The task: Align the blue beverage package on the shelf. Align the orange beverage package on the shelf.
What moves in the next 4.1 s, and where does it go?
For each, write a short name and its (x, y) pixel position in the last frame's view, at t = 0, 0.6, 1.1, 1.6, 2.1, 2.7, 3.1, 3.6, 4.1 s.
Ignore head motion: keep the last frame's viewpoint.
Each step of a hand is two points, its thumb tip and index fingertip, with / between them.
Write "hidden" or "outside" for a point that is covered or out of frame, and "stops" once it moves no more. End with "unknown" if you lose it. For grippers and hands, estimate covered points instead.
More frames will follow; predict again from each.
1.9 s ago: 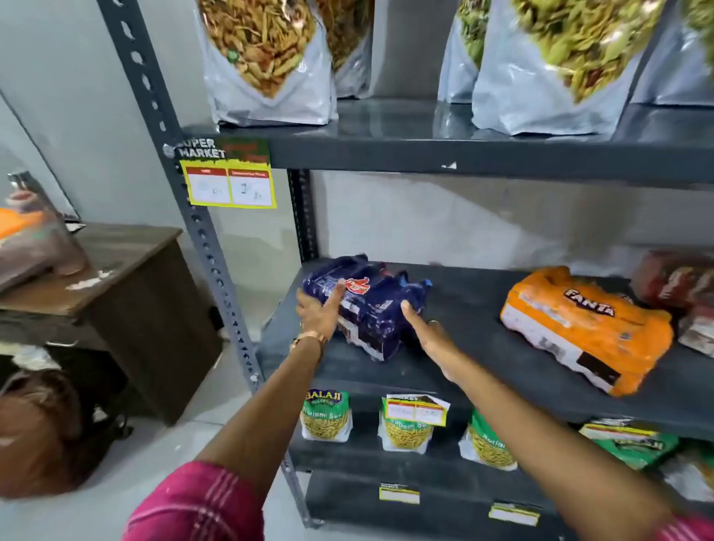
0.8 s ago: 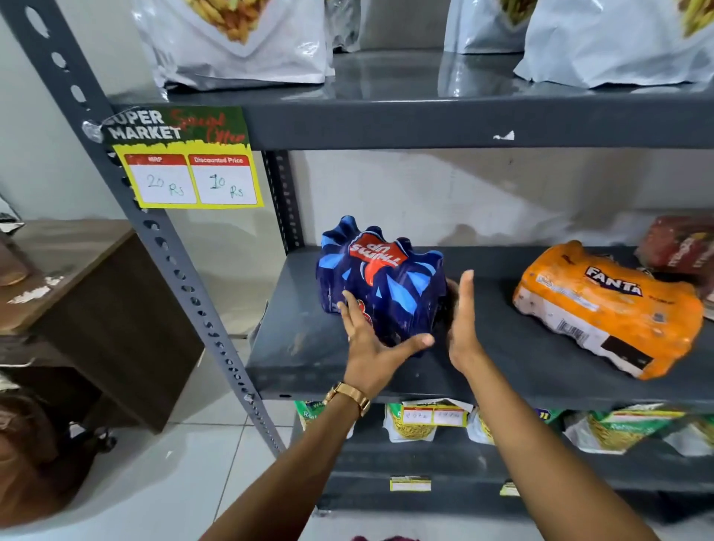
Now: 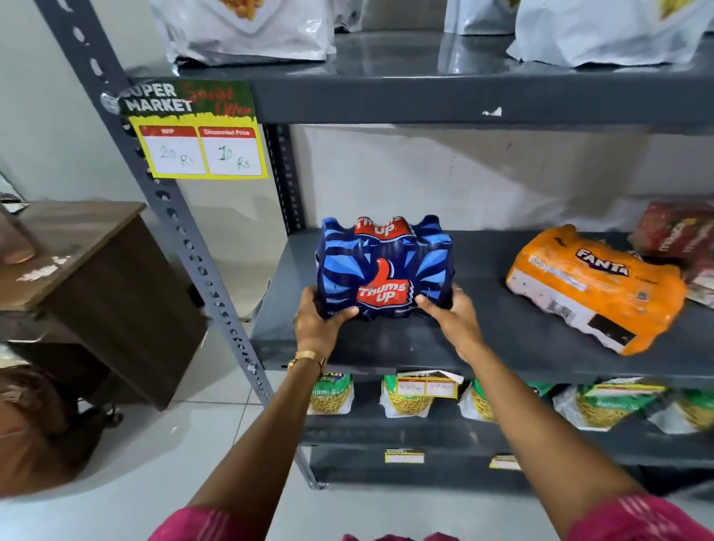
blue Thums Up bottle pack: (385, 268) (376, 302) (354, 304) (254, 316) stops
orange Fanta bottle pack: (595, 289) (595, 289) (595, 289) (607, 286) (609, 268) (614, 261) (619, 281) (604, 284) (621, 305)
left hand: (359, 308)/(329, 292) (336, 346)/(314, 325) (337, 345)/(302, 323) (579, 267)/(541, 260) (566, 233)/(543, 256) (661, 291)/(573, 258) (563, 304)/(534, 291) (592, 328)/(548, 305) (594, 351)/(548, 329)
right hand: (415, 299)/(425, 284) (413, 339)/(427, 327) (421, 344)/(431, 324) outside (654, 275)/(664, 268) outside/(646, 256) (678, 318)/(660, 312) (655, 315)/(656, 301) (702, 339)/(674, 326)

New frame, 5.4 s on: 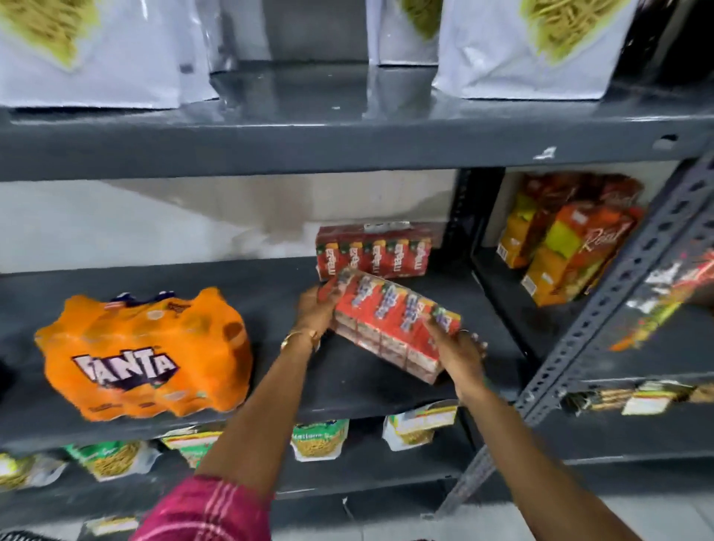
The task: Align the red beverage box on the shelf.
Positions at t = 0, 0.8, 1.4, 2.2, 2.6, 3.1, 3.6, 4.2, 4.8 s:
red Maaza juice carton pack: (390, 323) (388, 310) (372, 308) (384, 317) (389, 335) (391, 348) stops
left hand: (345, 287)/(342, 291) (428, 332)/(361, 293) (314, 348)/(313, 346) (359, 351)/(320, 338) (348, 377)/(326, 358) (345, 386)/(328, 368) (350, 394)/(325, 369) (356, 390)/(324, 366) (354, 391)/(321, 362)
right hand: (425, 312)/(433, 330) (457, 296)/(433, 304) (411, 321)/(441, 287) (433, 336)/(453, 324) (458, 359)/(469, 336) (463, 375)/(474, 356) (465, 371)/(476, 352) (456, 379)/(470, 365) (453, 379)/(467, 362)

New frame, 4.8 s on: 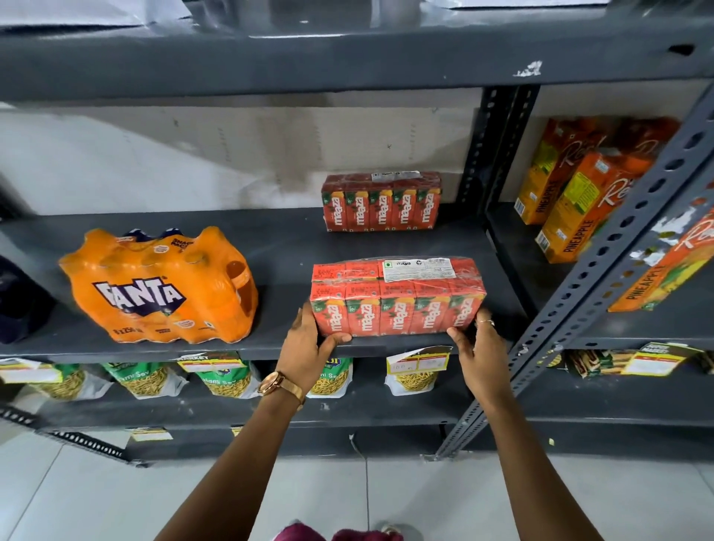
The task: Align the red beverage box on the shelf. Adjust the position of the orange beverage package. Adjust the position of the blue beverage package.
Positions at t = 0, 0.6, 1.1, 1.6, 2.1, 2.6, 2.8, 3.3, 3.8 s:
blue Thums Up bottle pack: (18, 301) (18, 301) (18, 301) (18, 301) (18, 301) (18, 301) (18, 301) (59, 286) (61, 287)
red Maaza juice carton pack: (396, 297) (459, 293) (459, 293) (459, 293) (459, 293) (459, 293) (459, 293) hidden hidden
left hand: (350, 332)/(321, 304) (137, 333)/(81, 303) (132, 337)/(115, 313) (130, 340)/(112, 317) (129, 340)/(113, 318) outside outside outside outside
right hand: (448, 327)/(465, 313) (185, 340)/(244, 303) (193, 329)/(235, 319) (208, 328)/(237, 310) (184, 327)/(232, 316) (16, 362)/(65, 336) outside/(11, 310) outside/(24, 319) outside/(6, 320)

